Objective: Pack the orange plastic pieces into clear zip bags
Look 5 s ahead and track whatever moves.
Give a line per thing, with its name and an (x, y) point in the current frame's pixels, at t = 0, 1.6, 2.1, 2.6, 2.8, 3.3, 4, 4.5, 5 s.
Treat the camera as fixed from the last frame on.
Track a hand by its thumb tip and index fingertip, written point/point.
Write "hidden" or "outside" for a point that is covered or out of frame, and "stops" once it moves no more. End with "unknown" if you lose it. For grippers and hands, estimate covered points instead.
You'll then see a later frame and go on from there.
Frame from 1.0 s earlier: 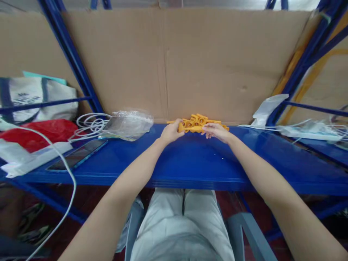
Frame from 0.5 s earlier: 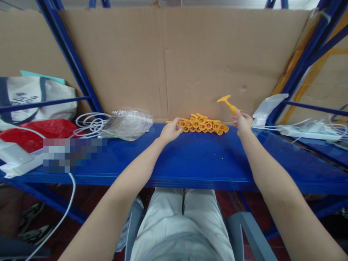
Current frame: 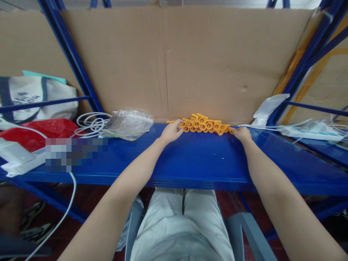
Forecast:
orange T-shaped plastic piece: (232, 130) hidden (232, 130) (232, 130) (233, 128) (217, 110) (204, 128) (198, 135) (202, 135)
clear zip bag with colorful header: (128, 123) hidden (134, 116) (176, 134) (173, 136) (175, 136) (174, 135) (170, 136) (165, 137)

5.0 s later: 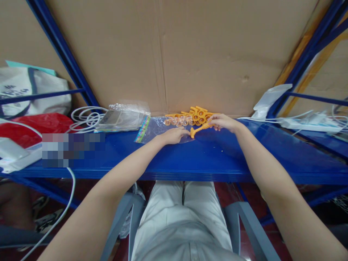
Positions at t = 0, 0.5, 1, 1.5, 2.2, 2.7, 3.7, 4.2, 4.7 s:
orange T-shaped plastic piece: (201, 128) (194, 130) (186, 133) (184, 131) (184, 129) (185, 125) (184, 125) (184, 128) (183, 128)
clear zip bag with colorful header: (164, 130) (168, 133) (171, 135) (171, 132) (182, 127) (184, 125) (183, 125) (182, 127) (181, 128)
left hand: (184, 135)/(190, 137) (185, 132)/(190, 134) (162, 123)/(159, 118) (155, 126)/(155, 125) (168, 119)/(164, 117) (170, 122)/(172, 118) (172, 121)/(175, 119) (174, 128)/(175, 123) (173, 124)/(174, 122)
right hand: (206, 124)/(208, 123) (199, 129)/(200, 126) (193, 133)/(194, 129) (192, 132)/(194, 127) (194, 129)/(194, 125) (193, 126)/(196, 124) (193, 127)/(196, 123) (192, 129)/(195, 125) (194, 131)/(197, 126)

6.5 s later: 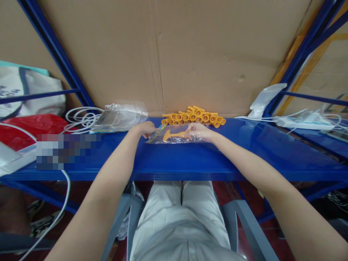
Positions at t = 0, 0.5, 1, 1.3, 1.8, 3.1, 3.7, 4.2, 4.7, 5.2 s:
orange T-shaped plastic piece: (175, 135) (174, 133) (173, 136) (170, 136) (169, 137) (163, 135) stops
clear zip bag with colorful header: (176, 134) (179, 133) (179, 136) (178, 135) (177, 135) hidden (171, 128) (172, 129) (173, 130) (174, 132)
orange T-shaped plastic piece: hidden hidden hidden hidden hidden hidden (198, 110) (200, 110) (208, 101) (206, 122)
left hand: (159, 133)/(155, 136) (162, 129)/(160, 132) stops
right hand: (183, 135)/(188, 133) (181, 134)/(182, 131) (182, 141)/(180, 134) (178, 141)/(176, 135) (178, 142)/(176, 137) (209, 112)/(208, 109) (194, 111)/(193, 110) (201, 111)/(201, 108) (209, 104)/(209, 102) (208, 120)/(211, 118)

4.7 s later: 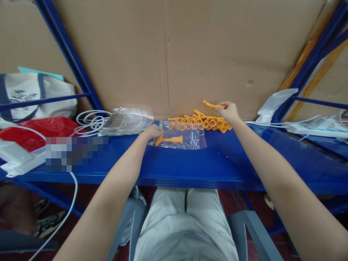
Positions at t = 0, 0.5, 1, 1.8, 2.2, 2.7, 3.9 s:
orange T-shaped plastic piece: (170, 140) (170, 140) (174, 142) (178, 144) stops
clear zip bag with colorful header: (179, 134) (180, 136) (184, 139) stops
orange T-shaped plastic piece: (214, 106) (213, 127) (199, 132) (188, 137) (185, 135) stops
right hand: (215, 108)/(216, 106) (216, 125)/(218, 122) (205, 133)/(203, 128) (192, 138)/(194, 137) (190, 136)/(192, 134) (190, 137)/(192, 133) (190, 143)/(189, 142)

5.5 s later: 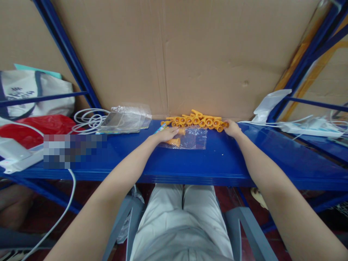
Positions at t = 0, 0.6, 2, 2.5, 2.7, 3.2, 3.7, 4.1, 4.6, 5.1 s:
orange T-shaped plastic piece: (225, 125) (226, 124) (231, 113) (216, 120) (212, 125) (212, 129) (215, 129) (199, 134) (195, 132) (195, 135)
right hand: (223, 127)/(221, 122) (225, 125)/(222, 123) (227, 109)/(233, 102) (214, 112)/(219, 107) (210, 118)/(214, 111) (207, 131)/(207, 131) (216, 133)/(215, 134) (206, 136)/(205, 136) (202, 136)/(201, 135) (201, 137)/(200, 140)

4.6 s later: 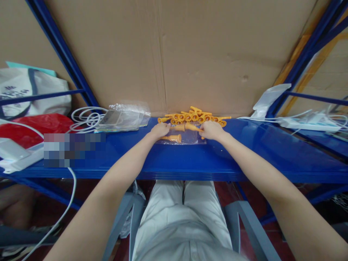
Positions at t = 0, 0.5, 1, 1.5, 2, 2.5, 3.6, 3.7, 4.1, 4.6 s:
orange T-shaped plastic piece: (195, 129) (194, 132) (192, 130) (186, 128) (185, 126) (184, 128) (186, 132) stops
right hand: (201, 132)/(200, 132) (200, 134)/(200, 136) (198, 133)/(199, 132) (193, 131)/(190, 131) (192, 130)/(195, 128) (187, 130)/(191, 132) (184, 142)/(181, 140) (183, 141)/(181, 139) (185, 140)/(181, 138) (210, 118)/(208, 117)

